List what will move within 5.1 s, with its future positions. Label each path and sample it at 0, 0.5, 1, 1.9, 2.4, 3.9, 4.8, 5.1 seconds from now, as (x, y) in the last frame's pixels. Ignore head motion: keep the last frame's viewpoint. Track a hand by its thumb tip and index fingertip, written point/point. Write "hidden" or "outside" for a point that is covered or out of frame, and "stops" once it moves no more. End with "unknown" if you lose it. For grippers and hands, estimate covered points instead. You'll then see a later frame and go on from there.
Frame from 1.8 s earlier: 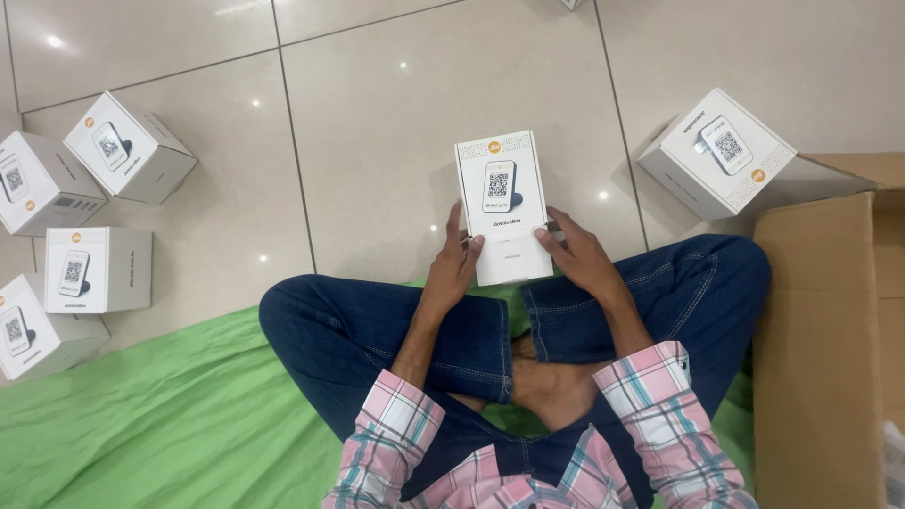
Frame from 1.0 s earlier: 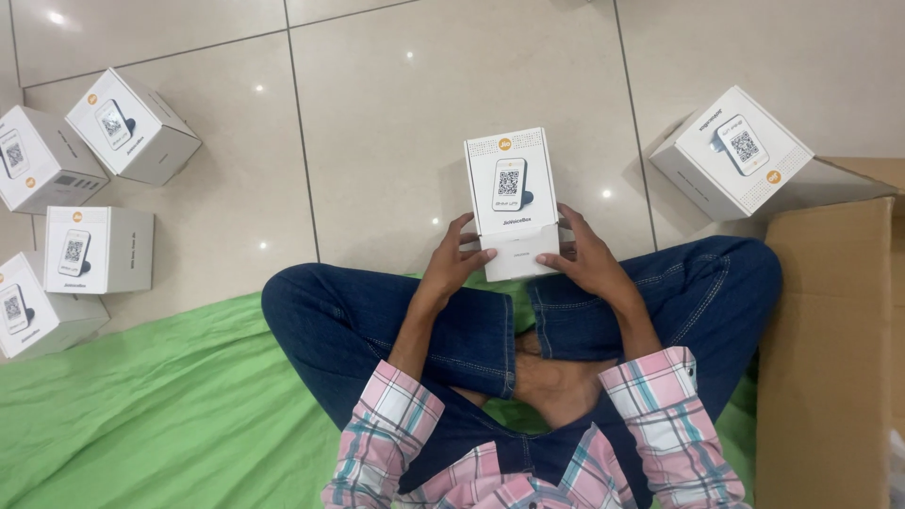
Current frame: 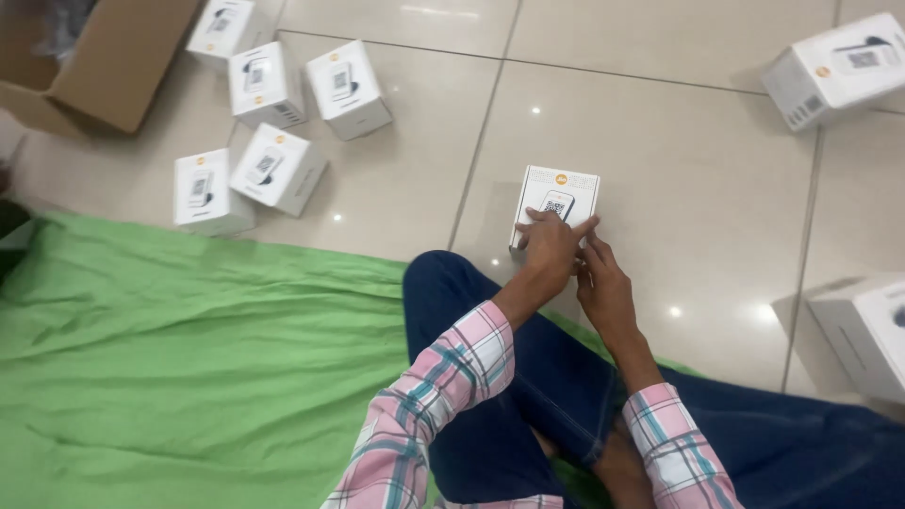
white product box: (556, 209) (336, 181) (210, 170) stops
white product box: (865, 334) hidden hidden (865, 323) (676, 267) (623, 260) (625, 248) (625, 251)
white product box: (279, 170) (276, 162) (141, 162) stops
left hand: (571, 261)/(595, 210) (361, 210)/(357, 175) (398, 196)/(381, 165) (511, 266)/(515, 250) (552, 264)/(554, 233) (610, 295)/(590, 270) (601, 301)/(647, 280) (600, 292)/(638, 281)
right hand: (581, 269)/(577, 248) (379, 316)/(378, 292) (370, 308)/(370, 303) (847, 337)/outside (715, 325)/(727, 291) (700, 299)/(676, 300) (680, 304)/(642, 313) (604, 340)/(611, 310)

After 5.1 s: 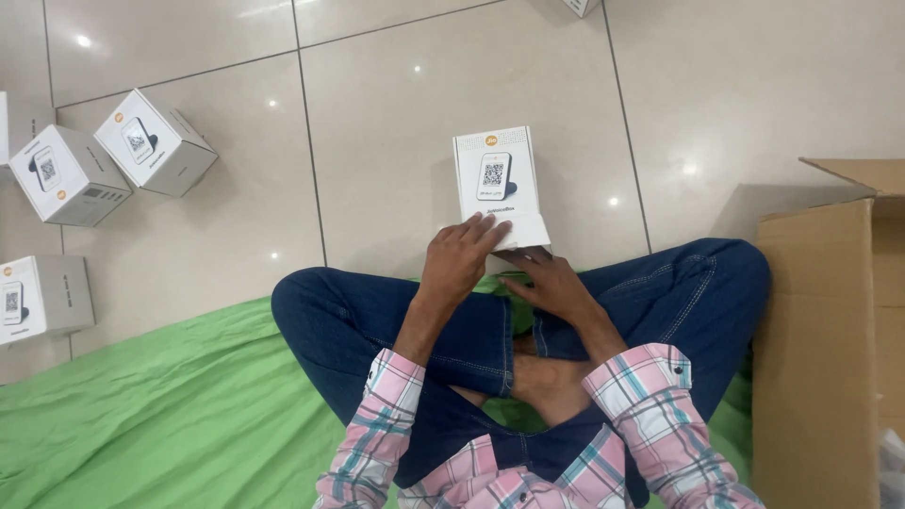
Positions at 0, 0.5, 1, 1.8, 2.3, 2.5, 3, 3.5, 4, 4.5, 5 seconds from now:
white product box: (499, 188) (515, 207) (507, 199) (493, 210) (501, 207) (501, 209) (498, 207) (493, 209) (505, 199) (483, 188) (494, 202)
white cardboard insert: hidden hidden (506, 210) (506, 210) (499, 211) (498, 211) (493, 206) (586, 164) (596, 184) (594, 175) (594, 175)
left hand: (477, 245)/(502, 220) (507, 248)/(526, 226) (450, 99)/(443, 50) (479, 204)/(425, 171) (479, 242)/(454, 191) (482, 242)/(455, 188) (483, 250)/(452, 190) (484, 239)/(450, 190) (531, 262)/(503, 248) (491, 252)/(483, 244) (605, 257)/(620, 228)
right hand: (504, 286)/(499, 255) (510, 263)/(527, 233) (511, 264)/(513, 247) (505, 271)/(504, 261) (512, 248)/(509, 234) (500, 240)/(504, 227) (490, 222)/(507, 214) (594, 200)/(600, 194) (598, 218)/(596, 206) (705, 274)/(709, 260) outside

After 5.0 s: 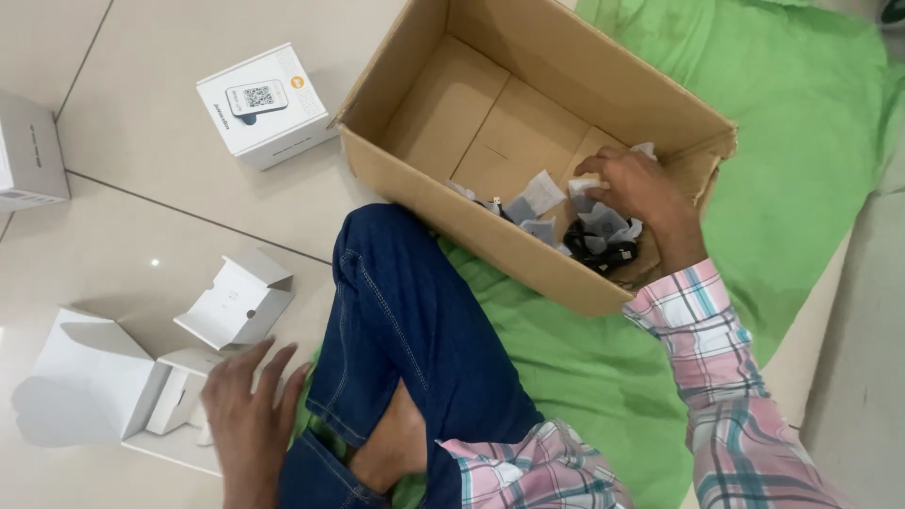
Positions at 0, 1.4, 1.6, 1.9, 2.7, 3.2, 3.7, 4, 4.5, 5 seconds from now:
white product box: (172, 407) (172, 407) (172, 407) (172, 407) (172, 407) (172, 407) (172, 407) (172, 407) (172, 407) (195, 451)
coiled black cable: hidden (661, 158) (642, 142) (597, 170) outside outside outside stops
adapter in translucent wrapper: hidden (562, 161) (511, 123) (327, 312) (273, 422) (208, 442) (196, 454) (237, 434) (240, 438) (232, 422)
left hand: (308, 374)/(288, 348) (557, 185)/(548, 159) (507, 158)/(499, 130) (358, 318)/(326, 318) (291, 418)/(263, 417) (193, 469)/(190, 448) (189, 472)/(161, 455) (230, 439)/(225, 419) (249, 431)/(253, 422) (305, 437)/(280, 435)
right hand: (590, 196)/(582, 172) (571, 187)/(577, 178) (580, 160)/(583, 148) (589, 171)/(592, 126) (270, 378)/(256, 366) (227, 411)/(223, 409) (236, 466)/(198, 432) (268, 452)/(232, 429) (257, 458)/(197, 442) (250, 436)/(215, 411)

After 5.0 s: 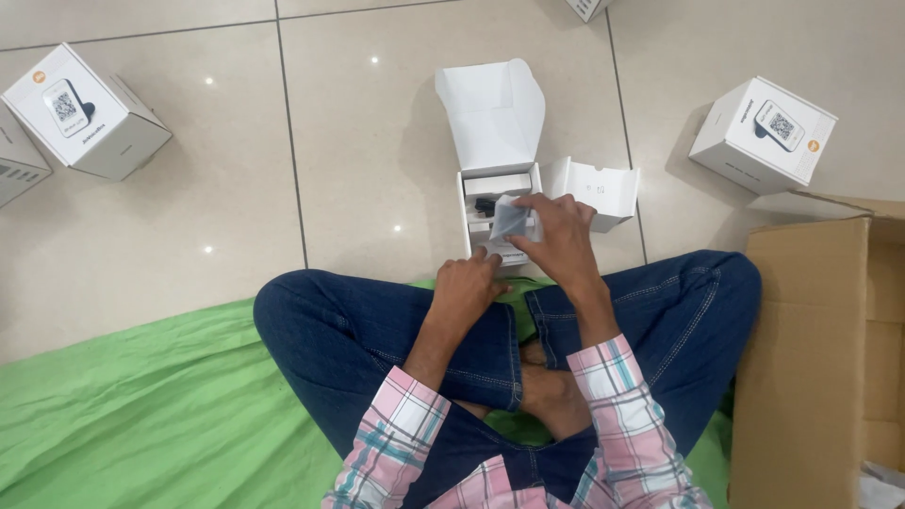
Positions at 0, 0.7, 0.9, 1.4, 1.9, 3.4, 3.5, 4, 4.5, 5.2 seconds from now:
white product box: (501, 209) (507, 212) (507, 212) (507, 210) (516, 215) (524, 225) (523, 226) (521, 230) (521, 233) (529, 226)
white cardboard insert: (597, 192) (597, 192) (597, 192) (597, 192) (597, 192) (526, 221) (524, 222) (518, 224) (517, 223) (520, 234)
left hand: (510, 285)/(494, 261) (510, 272)/(495, 270) (507, 272)/(495, 271) (510, 271)/(496, 269) (520, 279)/(501, 271) (490, 250)/(487, 175) (490, 253)/(483, 176) (495, 222)/(473, 182) (488, 204)/(483, 184) (483, 219)/(484, 176)
right hand: (509, 242)/(521, 204) (513, 232)/(512, 196) (510, 226)/(513, 198) (516, 215)/(520, 197) (625, 240)/(655, 169) (567, 239)/(551, 195) (567, 239)/(547, 197) (543, 259)/(528, 230) (533, 244)/(522, 229) (553, 242)/(609, 151)

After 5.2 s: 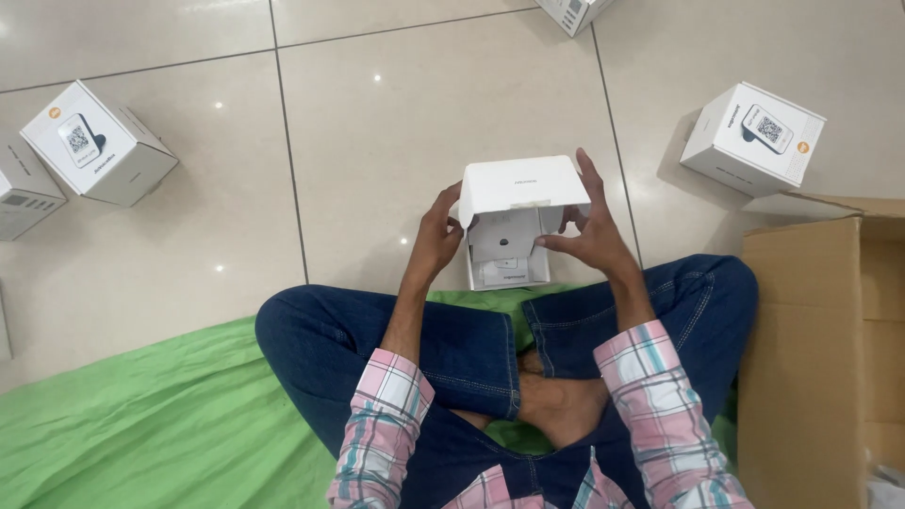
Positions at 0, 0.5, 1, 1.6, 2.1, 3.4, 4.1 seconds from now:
white product box: (512, 226) (524, 234) (523, 236) (529, 240) (495, 221) (500, 209) (401, 202)
left hand: (467, 221)/(466, 180) (480, 248)/(482, 186) (484, 260)/(488, 192) (477, 241)/(487, 203) (497, 253)/(496, 226) (493, 268)/(473, 209) (423, 241)/(435, 193)
right hand: (533, 240)/(582, 151) (548, 242)/(545, 172) (548, 243)/(540, 183) (623, 253)/(616, 201) (541, 242)/(542, 219) (526, 267)/(532, 220) (452, 241)/(440, 226)

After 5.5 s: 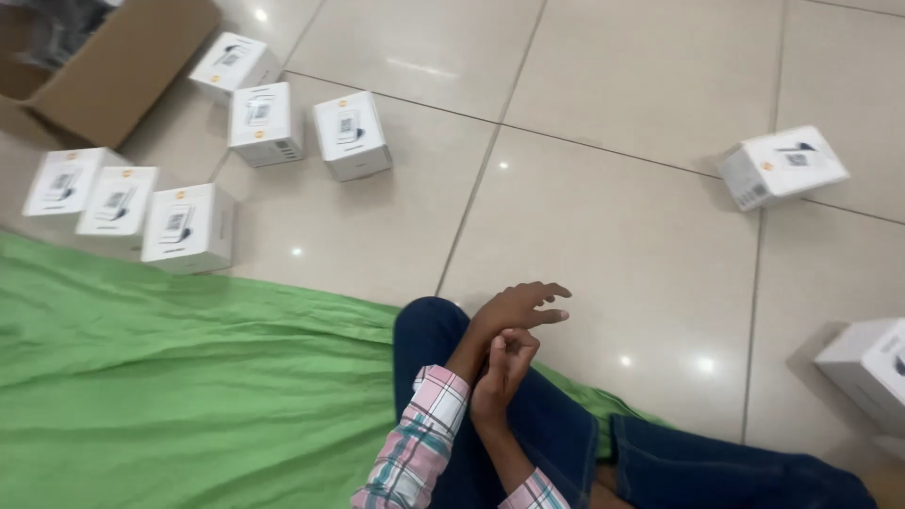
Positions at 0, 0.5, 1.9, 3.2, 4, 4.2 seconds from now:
white product box: (867, 368) outside (644, 314) (665, 287) (661, 335) (664, 339)
left hand: (562, 312)/(561, 291) (558, 354)/(585, 300) (620, 336)/(596, 303) (618, 323)/(655, 307) (668, 370)/(673, 352) (678, 364)/(690, 348)
right hand: (499, 342)/(507, 336) (836, 375)/(901, 362) (677, 356)/(674, 344) (682, 367)/(669, 358) (609, 374)/(643, 356) (605, 373)/(638, 355)

